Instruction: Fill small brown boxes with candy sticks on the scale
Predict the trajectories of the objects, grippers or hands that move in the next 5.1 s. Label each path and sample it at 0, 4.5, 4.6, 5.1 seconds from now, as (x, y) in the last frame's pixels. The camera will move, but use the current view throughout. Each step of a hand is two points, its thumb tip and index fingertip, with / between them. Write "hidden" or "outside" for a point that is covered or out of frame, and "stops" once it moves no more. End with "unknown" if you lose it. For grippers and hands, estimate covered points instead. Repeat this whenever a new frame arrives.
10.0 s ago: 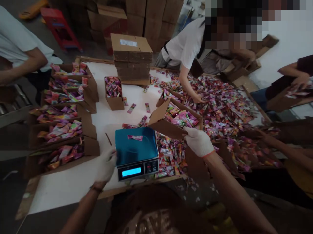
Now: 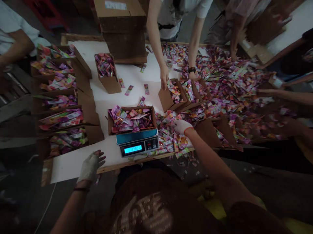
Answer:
handful of candy sticks: hidden hidden (131, 122) (181, 123)
left hand: (101, 151)/(100, 152) (90, 138)/(95, 140) (105, 140)/(102, 136) (111, 131)/(113, 132)
right hand: (173, 125)/(173, 125) (134, 127)/(130, 121) (137, 122)/(133, 123) (186, 118)/(181, 112)

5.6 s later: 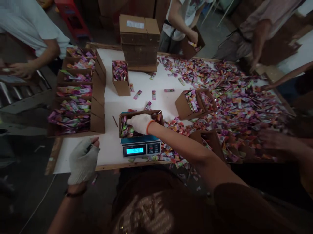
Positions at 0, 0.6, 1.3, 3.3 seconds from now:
handful of candy sticks: (128, 124) (177, 122) hidden hidden
left hand: (97, 142)/(98, 139) (101, 135)/(101, 133) (105, 137)/(105, 135) (115, 127)/(114, 125)
right hand: (135, 124)/(128, 125) (179, 124)/(173, 122) (144, 120)/(142, 119) (148, 126)/(145, 124)

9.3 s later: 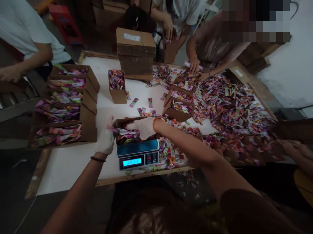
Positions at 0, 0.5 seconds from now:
left hand: (113, 121)/(116, 119) (94, 161)/(92, 161)

